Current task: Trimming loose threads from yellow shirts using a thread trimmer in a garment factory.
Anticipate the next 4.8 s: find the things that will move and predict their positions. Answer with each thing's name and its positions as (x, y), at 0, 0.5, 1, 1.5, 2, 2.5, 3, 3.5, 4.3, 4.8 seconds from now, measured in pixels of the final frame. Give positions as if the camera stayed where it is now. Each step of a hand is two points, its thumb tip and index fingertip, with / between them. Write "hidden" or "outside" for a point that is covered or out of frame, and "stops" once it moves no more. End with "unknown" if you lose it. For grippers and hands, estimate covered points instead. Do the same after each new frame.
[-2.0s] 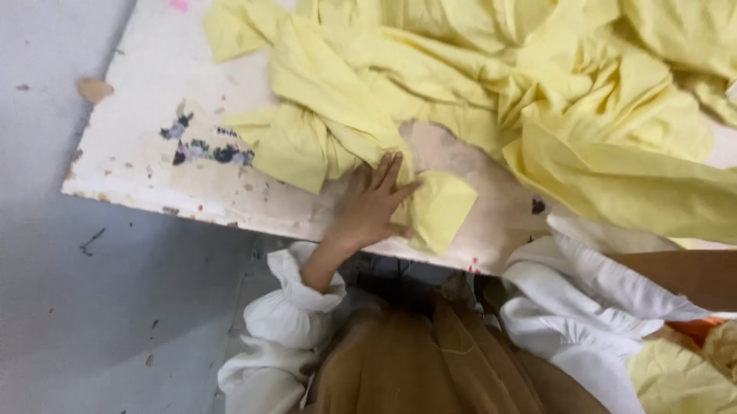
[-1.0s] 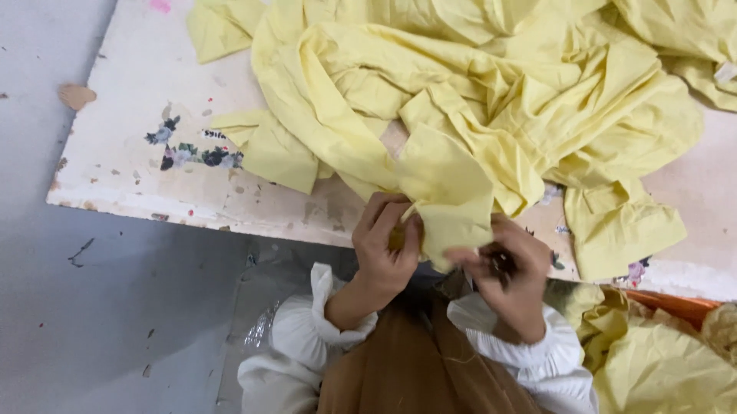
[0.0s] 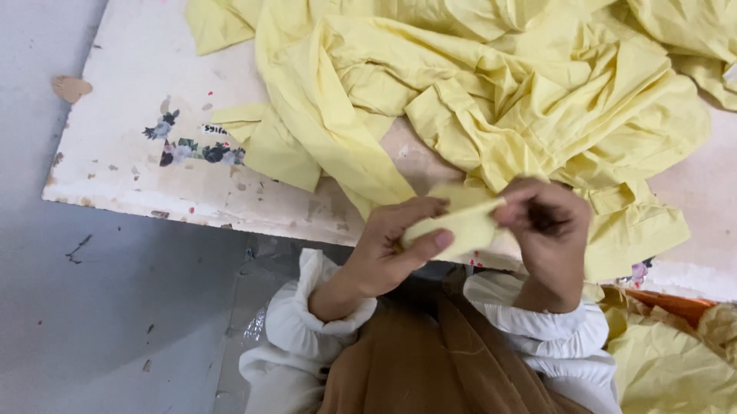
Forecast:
dark metal thread trimmer: (547, 215) (510, 273) (505, 243) (540, 246) (543, 227) (616, 291) (511, 234) (506, 246) (586, 227) (550, 264)
left hand: (451, 234)/(448, 236) (426, 219)/(414, 244) (420, 224)/(407, 254) (423, 232)/(415, 254) (439, 219)/(416, 245) (451, 217)/(413, 243) (456, 223)/(422, 247) (454, 223)/(419, 246) (451, 229)/(424, 219) (441, 227)/(400, 249)
right hand: (497, 208)/(497, 212) (500, 247)/(487, 241) (484, 249)/(504, 233) (506, 264)/(515, 236) (509, 200)/(515, 197) (568, 270)/(545, 281) (499, 237)/(519, 227) (501, 250)/(503, 250) (557, 206)/(546, 211) (510, 248)/(513, 232)

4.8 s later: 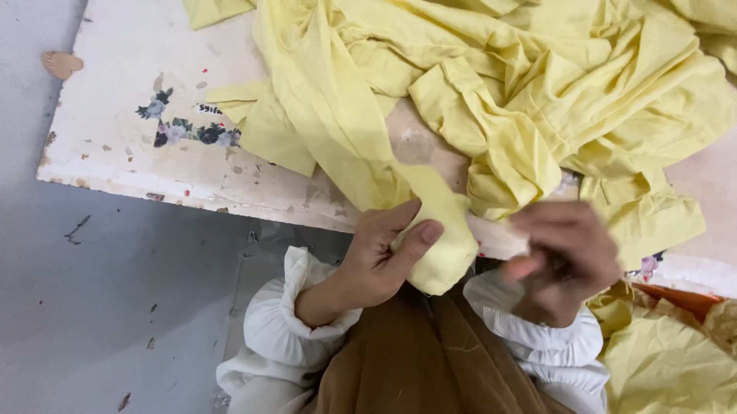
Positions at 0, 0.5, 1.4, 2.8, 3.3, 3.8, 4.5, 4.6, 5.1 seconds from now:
yellow long-sleeved shirt: (479, 103) (485, 104) (485, 102) (502, 100) (484, 103) (482, 101) (489, 96) (487, 103) (485, 101)
dark metal thread trimmer: (553, 265) (644, 357) (516, 270) (494, 236) (491, 242) (483, 246) (534, 228) (577, 221) (557, 245)
left hand: (436, 224)/(393, 246) (428, 189)/(409, 222) (457, 249)/(467, 218) (440, 256)/(430, 225) (434, 258)/(413, 222) (437, 259)/(425, 227) (448, 234)/(448, 236) (417, 225)/(426, 241) (426, 226)/(431, 245)
right hand: (510, 246)/(514, 229) (600, 343)/(560, 341) (472, 225)/(482, 219) (489, 241)/(499, 231) (472, 253)/(488, 238) (482, 257)/(482, 248) (479, 219)/(486, 234) (531, 190)/(522, 210) (507, 217)/(495, 229)

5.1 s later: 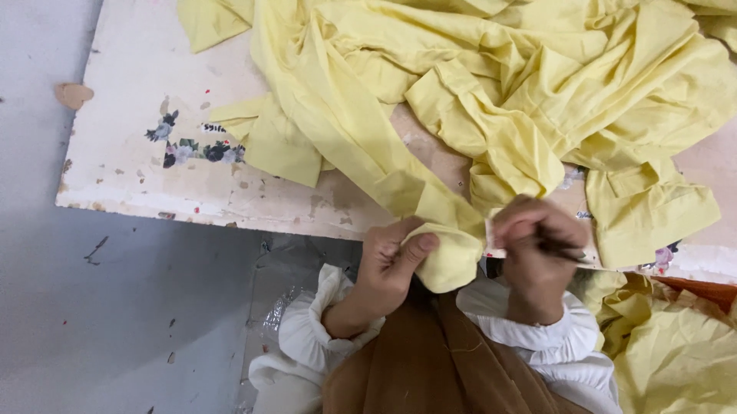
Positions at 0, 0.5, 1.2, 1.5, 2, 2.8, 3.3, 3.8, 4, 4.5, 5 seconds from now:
yellow long-sleeved shirt: (477, 108) (474, 110) (469, 110) (469, 108) (469, 113) (492, 105) stops
dark metal thread trimmer: (557, 246) (489, 240) (498, 253) (498, 248) (581, 234) (533, 240) (621, 264) (554, 249) (541, 278) (605, 247) (522, 258)
left hand: (426, 233)/(433, 251) (415, 217)/(423, 239) (421, 230)/(423, 254) (422, 229)/(425, 252) (417, 221)/(405, 203) (415, 239)/(416, 190) (461, 248)/(443, 205) (488, 251)/(485, 251) (482, 249)/(480, 250) (486, 256)/(481, 258) (474, 246)/(470, 251)
right hand: (506, 221)/(495, 232) (478, 248)/(492, 226) (488, 262)/(500, 237) (482, 255)/(493, 247) (539, 224)/(525, 225) (487, 222)/(516, 228) (590, 247)/(598, 235) (522, 214)/(536, 213) (502, 232)/(507, 233) (572, 242)/(554, 254) (512, 267)/(511, 235)

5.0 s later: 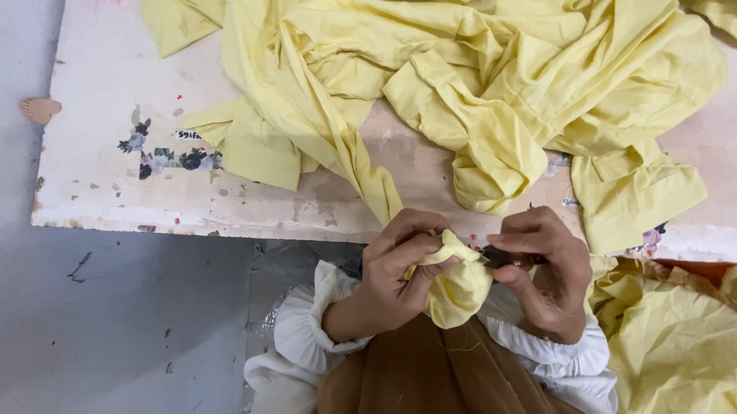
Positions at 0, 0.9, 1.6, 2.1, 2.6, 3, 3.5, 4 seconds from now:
dark metal thread trimmer: (504, 256) (576, 258) (540, 243) (493, 211) (518, 265) (533, 255) (486, 260) (488, 246)
left hand: (453, 249)/(451, 253) (448, 239)/(428, 249) (416, 209)/(424, 204) (439, 263)/(448, 202) (450, 242)/(439, 216) (458, 249)/(463, 247) (449, 254)/(454, 257) (451, 254)/(441, 241)
right hand: (495, 266)/(493, 233) (551, 222)/(548, 236) (487, 232)/(495, 228) (455, 188)/(462, 165) (467, 237)/(464, 240) (499, 231)/(492, 241) (489, 263)/(490, 243) (473, 248)/(479, 243)

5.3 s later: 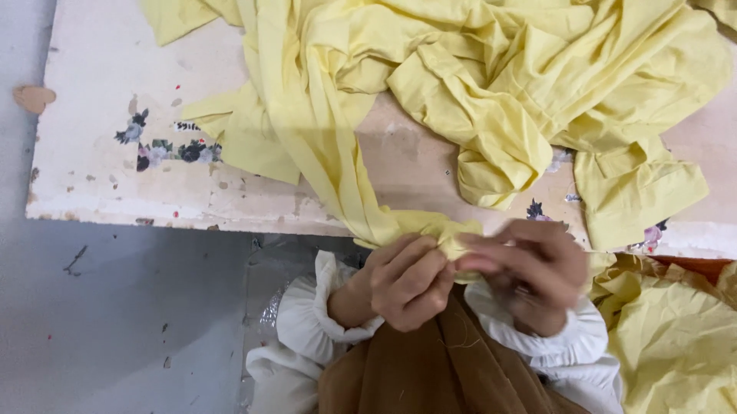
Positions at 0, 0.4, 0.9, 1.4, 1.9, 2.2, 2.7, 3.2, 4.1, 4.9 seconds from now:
dark metal thread trimmer: (521, 285) (607, 305) (559, 287) (502, 256) (498, 261) (518, 250) (506, 255) (506, 286) (499, 253) (510, 272)
left hand: (454, 258)/(448, 269) (448, 255)/(441, 273) (455, 264)/(443, 280) (448, 263)/(438, 280) (447, 261)/(438, 283) (449, 265)/(437, 286) (445, 263)/(438, 287) (460, 275)/(463, 280) (454, 261)/(446, 281) (451, 264)/(441, 276)
right hand: (481, 258)/(487, 246) (542, 287)/(530, 290) (508, 272)/(512, 277) (484, 258)/(506, 243) (481, 259)/(495, 248) (501, 255)/(516, 235) (487, 259)/(499, 238) (480, 255)/(475, 250) (491, 253)/(504, 244) (489, 249)/(492, 235)

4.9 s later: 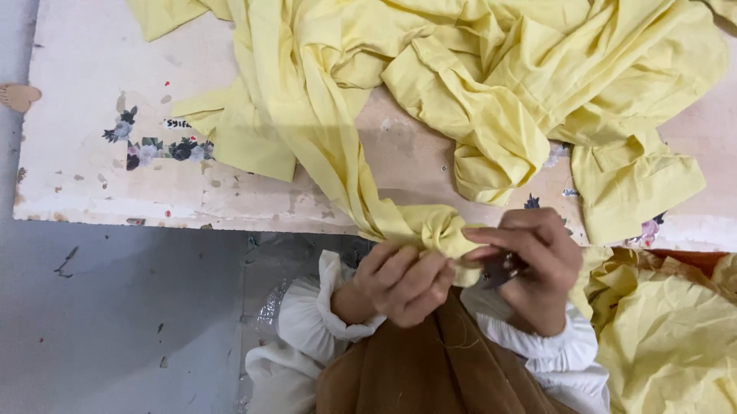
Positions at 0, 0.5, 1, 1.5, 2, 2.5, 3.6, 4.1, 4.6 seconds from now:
dark metal thread trimmer: (504, 268) (528, 270) (527, 268) (560, 266) (556, 285) (508, 259) (602, 207) (626, 186) (547, 207)
left hand: (445, 261)/(435, 274) (459, 251)/(454, 256) (462, 265)/(463, 258) (486, 264)/(473, 224) (468, 262)/(468, 251) (464, 255)/(463, 251) (443, 235)/(459, 236) (453, 265)/(459, 237) (391, 195)/(377, 201)
right hand: (484, 245)/(486, 231) (494, 234)/(502, 233) (493, 239)/(488, 247) (514, 245)/(504, 252) (548, 296)/(510, 284) (486, 270)/(502, 256) (548, 200)/(518, 172) (534, 193)/(511, 205) (514, 171)/(525, 166)

